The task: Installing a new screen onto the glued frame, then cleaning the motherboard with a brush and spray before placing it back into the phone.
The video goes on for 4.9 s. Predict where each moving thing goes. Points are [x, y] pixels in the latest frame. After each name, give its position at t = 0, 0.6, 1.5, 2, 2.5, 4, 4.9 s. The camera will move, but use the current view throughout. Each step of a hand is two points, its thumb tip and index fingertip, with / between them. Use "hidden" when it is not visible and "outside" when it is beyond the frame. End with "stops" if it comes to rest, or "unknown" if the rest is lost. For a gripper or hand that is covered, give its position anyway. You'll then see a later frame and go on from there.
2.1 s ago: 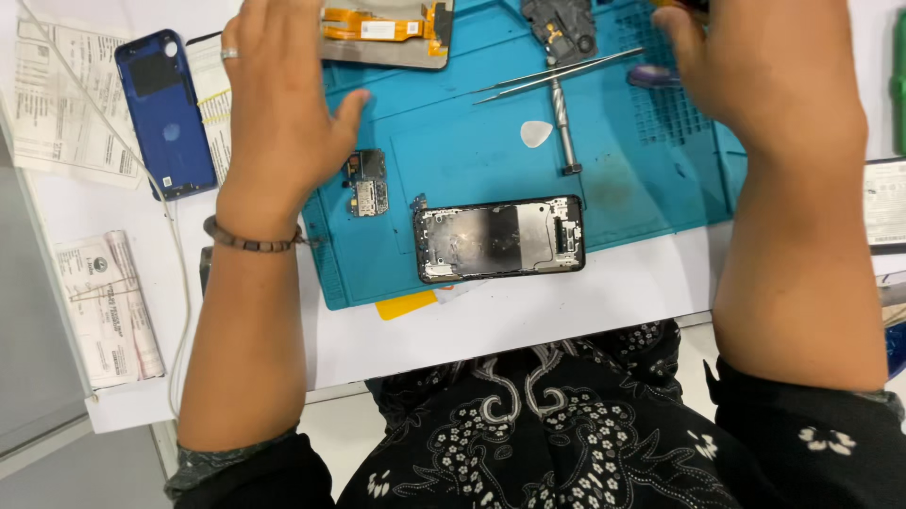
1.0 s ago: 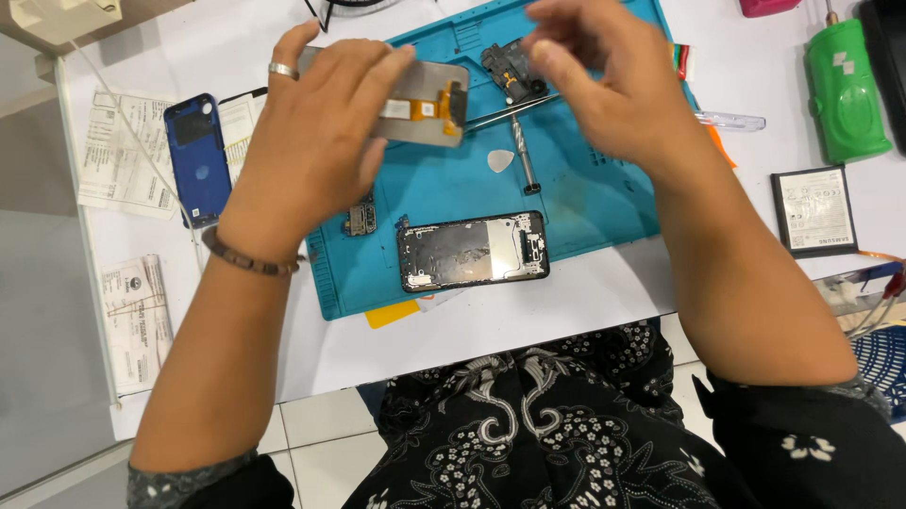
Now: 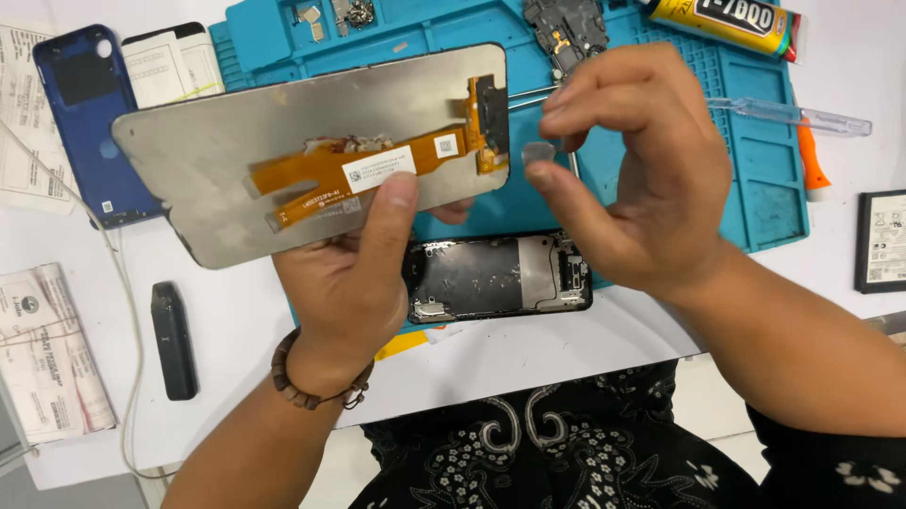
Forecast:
phone screen with orange flex cable: [314, 153] [378, 218] [369, 215] [365, 193] [364, 187] [317, 209] [351, 190]
left hand: [405, 188]/[413, 186] [491, 256]/[479, 168] [464, 239]/[461, 206] [449, 226]/[433, 198] [443, 219]/[468, 215] [459, 226]/[448, 191] [468, 221]/[457, 179]
right hand: [538, 162]/[558, 129] [528, 158]/[541, 150] [544, 153]/[551, 162] [551, 154]/[553, 163] [557, 157]/[551, 158] [481, 233]/[512, 225] [506, 235]/[524, 227]

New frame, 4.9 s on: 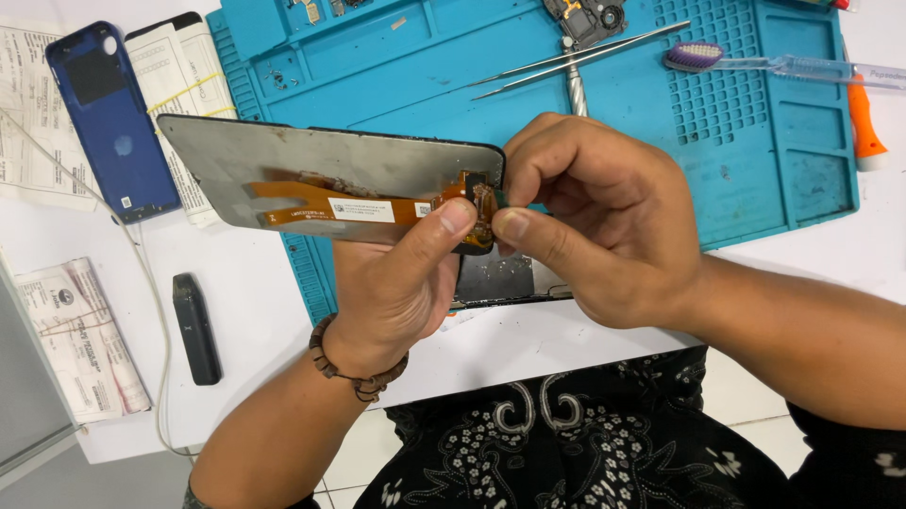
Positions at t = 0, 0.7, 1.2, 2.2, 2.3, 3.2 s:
phone screen with orange flex cable: [337, 184] [308, 190] [294, 211] [315, 201] [322, 191] [315, 194]
left hand: [463, 212]/[450, 168] [454, 205]/[429, 175] [456, 207]/[461, 194] [457, 196]/[453, 192] [455, 196]/[452, 192] [468, 209]/[452, 180]
right hand: [502, 225]/[521, 217] [498, 204]/[511, 191] [493, 209]/[511, 196] [505, 187]/[513, 187] [505, 187]/[513, 187] [498, 194]/[520, 172]

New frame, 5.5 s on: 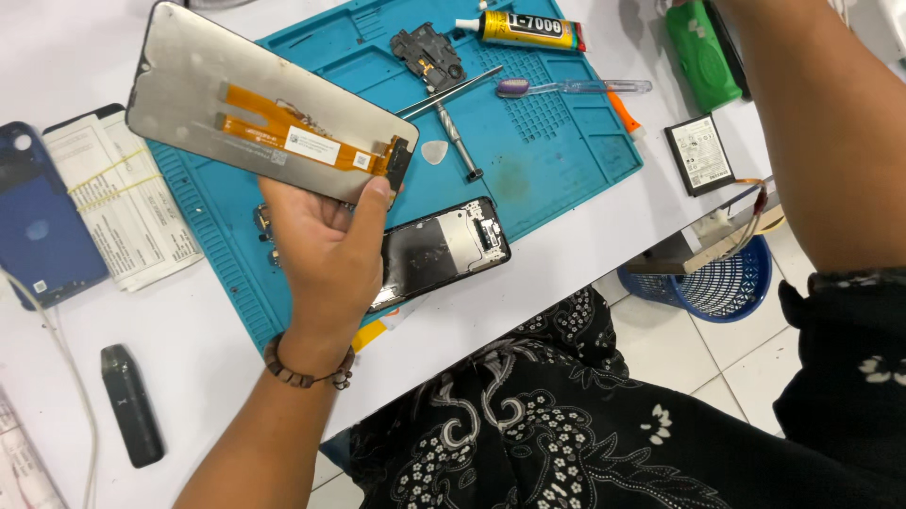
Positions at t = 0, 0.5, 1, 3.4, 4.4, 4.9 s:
phone screen with orange flex cable: [266, 110] [270, 111] [278, 115] [292, 115] [288, 111] [245, 108]
left hand: [381, 189]/[321, 144] [386, 193]/[325, 145] [391, 194]/[328, 145] [387, 197]/[338, 143] [378, 203]/[340, 151] [347, 194]/[301, 122]

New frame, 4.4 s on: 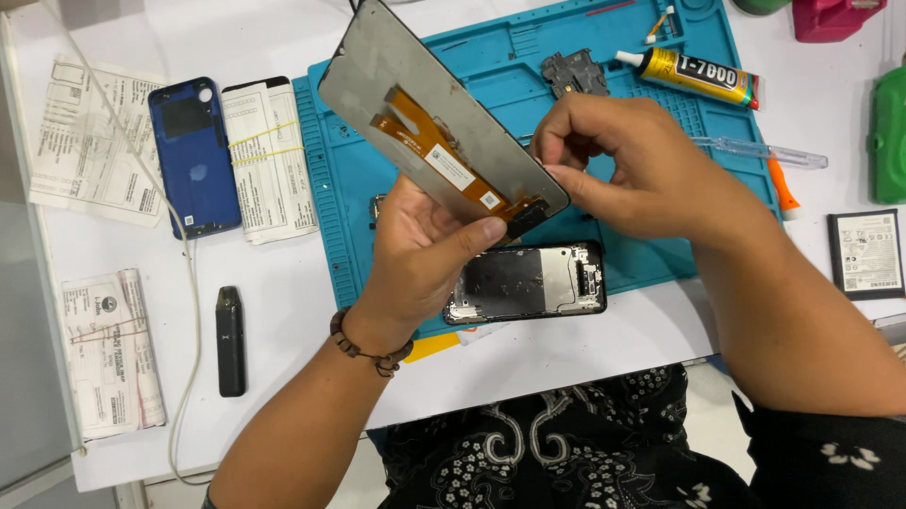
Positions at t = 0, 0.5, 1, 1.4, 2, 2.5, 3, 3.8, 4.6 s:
phone screen with orange flex cable: [436, 124] [403, 120] [412, 131] [461, 144] [473, 144] [475, 143] [477, 144] [479, 147] [487, 147]
left hand: [496, 232]/[472, 171] [472, 221]/[448, 140] [476, 200]/[440, 152] [488, 204]/[449, 137] [505, 213]/[452, 123] [492, 204]/[453, 122] [495, 204]/[464, 131] stops
right hand: [551, 179]/[555, 175] [558, 178]/[515, 160] [580, 148]/[584, 161] [538, 193]/[549, 203] [540, 192]/[551, 201] [535, 192]/[548, 201] [512, 199]/[544, 198] [516, 194]/[542, 196] [517, 194]/[556, 168]

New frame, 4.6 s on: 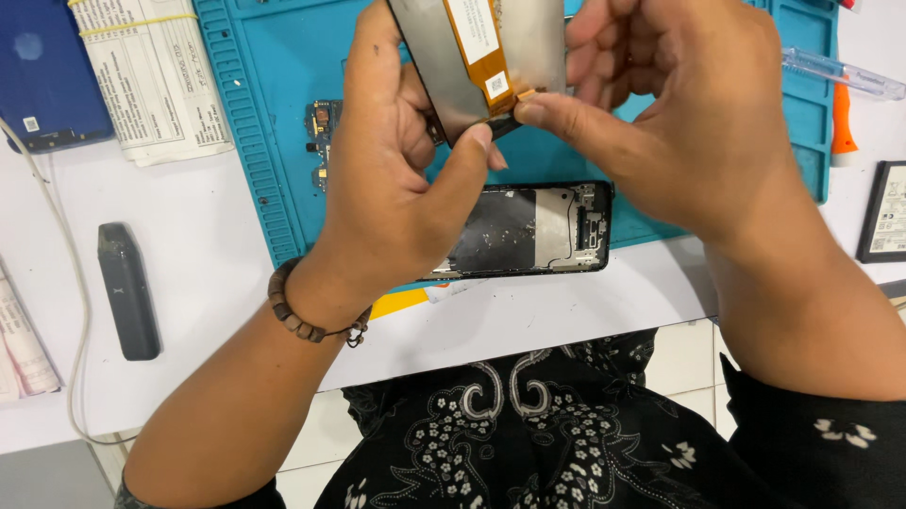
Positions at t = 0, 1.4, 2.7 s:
phone screen with orange flex cable: [478, 31] [492, 34] outside
left hand: [485, 133]/[446, 6] [505, 133]/[476, 28] [489, 120]/[495, 86]
right hand: [517, 112]/[580, 76] [521, 130]/[537, 105] [722, 81]/outside

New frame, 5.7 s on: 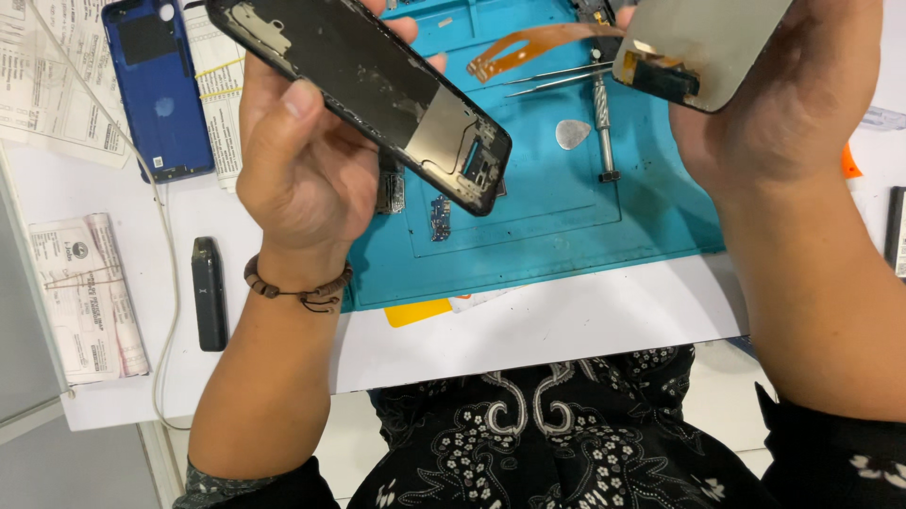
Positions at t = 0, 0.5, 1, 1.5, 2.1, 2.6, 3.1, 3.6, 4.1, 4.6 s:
phone screen with orange flex cable: [704, 31] [673, 54] [666, 57] [608, 72] [562, 77] [571, 75] [569, 75] [494, 79] [469, 98] [464, 101]
black phone frame: [361, 85] [328, 84] [325, 85] [382, 99] [436, 113] [425, 103] [414, 100] [440, 110] [445, 114] [449, 113]
left hand: [318, 100]/[326, 11] [278, 106]/[289, 2] [297, 132]/[268, 19] [371, 171]/outside [432, 183]/[341, 8] [418, 182]/[325, 11] [402, 162]/[309, 8] [442, 173]/[354, 13] [456, 176]/[372, 19] [461, 181]/[377, 18]
right hand: outside [757, 13]/outside [721, 54]/outside [616, 136]/[667, 24] [566, 165]/[594, 34] [580, 109]/[596, 17] [567, 141]/[597, 31] [517, 202]/[543, 62] [501, 218]/[520, 78] [496, 227]/[505, 94]

